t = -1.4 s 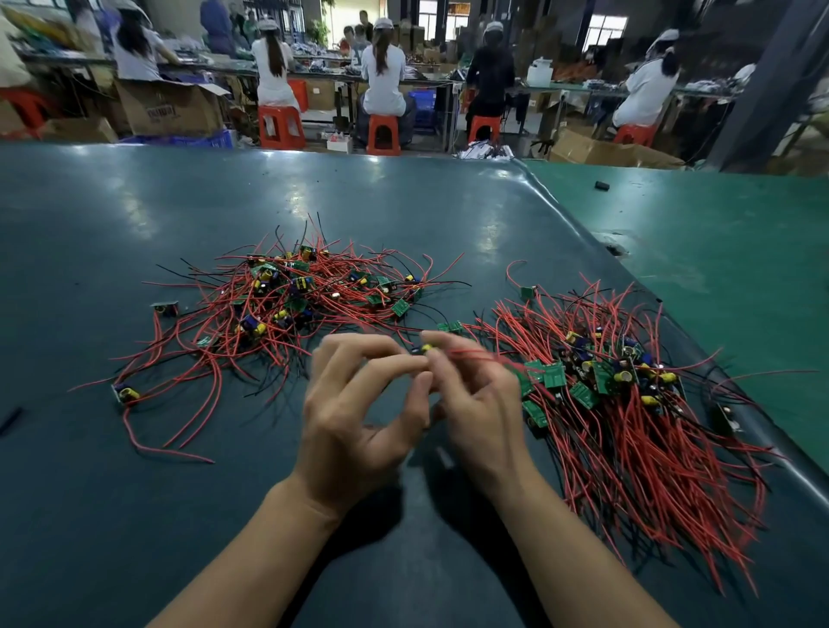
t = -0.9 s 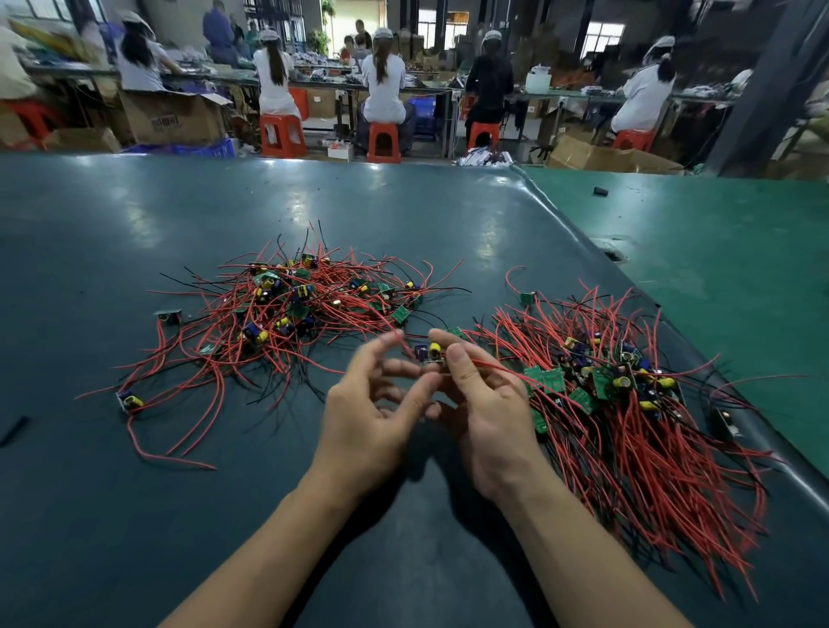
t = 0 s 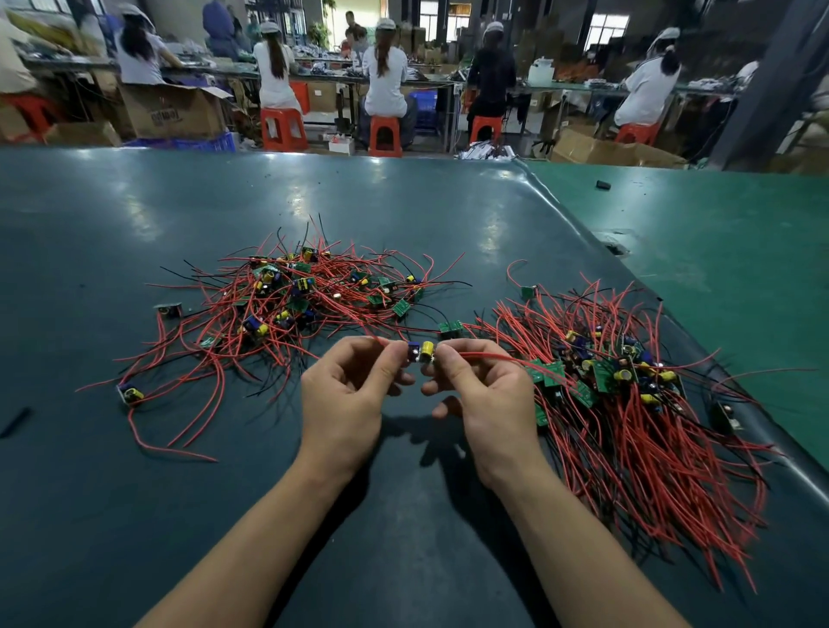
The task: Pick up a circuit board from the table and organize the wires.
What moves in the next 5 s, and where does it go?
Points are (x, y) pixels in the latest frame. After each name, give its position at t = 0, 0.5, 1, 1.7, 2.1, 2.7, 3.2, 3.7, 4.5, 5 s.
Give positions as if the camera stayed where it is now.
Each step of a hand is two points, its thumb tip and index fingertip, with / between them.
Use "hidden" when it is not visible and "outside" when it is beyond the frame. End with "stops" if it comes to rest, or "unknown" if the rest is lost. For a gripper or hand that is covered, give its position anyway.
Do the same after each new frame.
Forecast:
small green circuit board with red and black wires: (421, 352) (417, 346) (435, 389) (415, 421) (404, 426) (400, 401) (410, 430) (427, 414) (401, 344) (421, 366)
left hand: (404, 345)/(399, 348) (415, 360)/(413, 338) (428, 379)/(443, 391) (425, 408)/(428, 415) (421, 420)/(413, 419) (417, 375)/(417, 395) (435, 417)/(421, 426) (458, 393)/(451, 412) (402, 366)/(396, 338) (417, 377)/(411, 344)
right hand: (437, 348)/(439, 350) (431, 352)/(434, 349) (437, 355)/(423, 362) (495, 326)/(477, 342) (491, 327)/(474, 341) (432, 350)/(415, 372) (490, 328)/(490, 356) (507, 325)/(496, 327) (424, 352)/(411, 342) (431, 348)/(424, 364)

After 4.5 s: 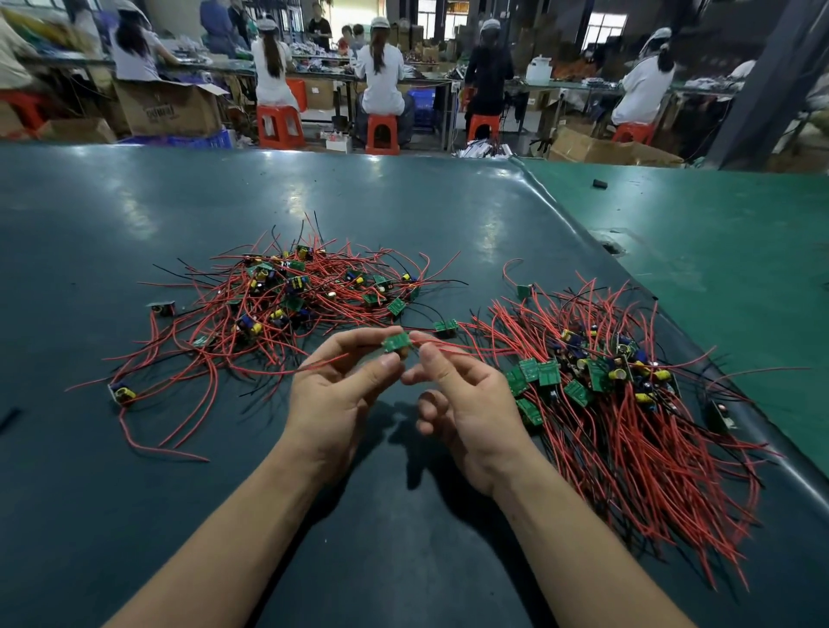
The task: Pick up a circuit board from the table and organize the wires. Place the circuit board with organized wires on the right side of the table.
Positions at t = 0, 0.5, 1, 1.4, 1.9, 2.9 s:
small green circuit board with red and black wires: (395, 343) (415, 365) (416, 366) (417, 372) (406, 358) (440, 336)
left hand: (396, 365)/(390, 337) (411, 377)/(406, 343) (425, 380)/(419, 362) (424, 387)/(418, 369) (415, 374)/(408, 349) (367, 326)/(398, 343)
right hand: (418, 351)/(405, 341) (426, 347)/(419, 363) (479, 326)/(465, 336) (516, 326)/(508, 326) (464, 318)/(433, 336) (434, 344)/(436, 327)

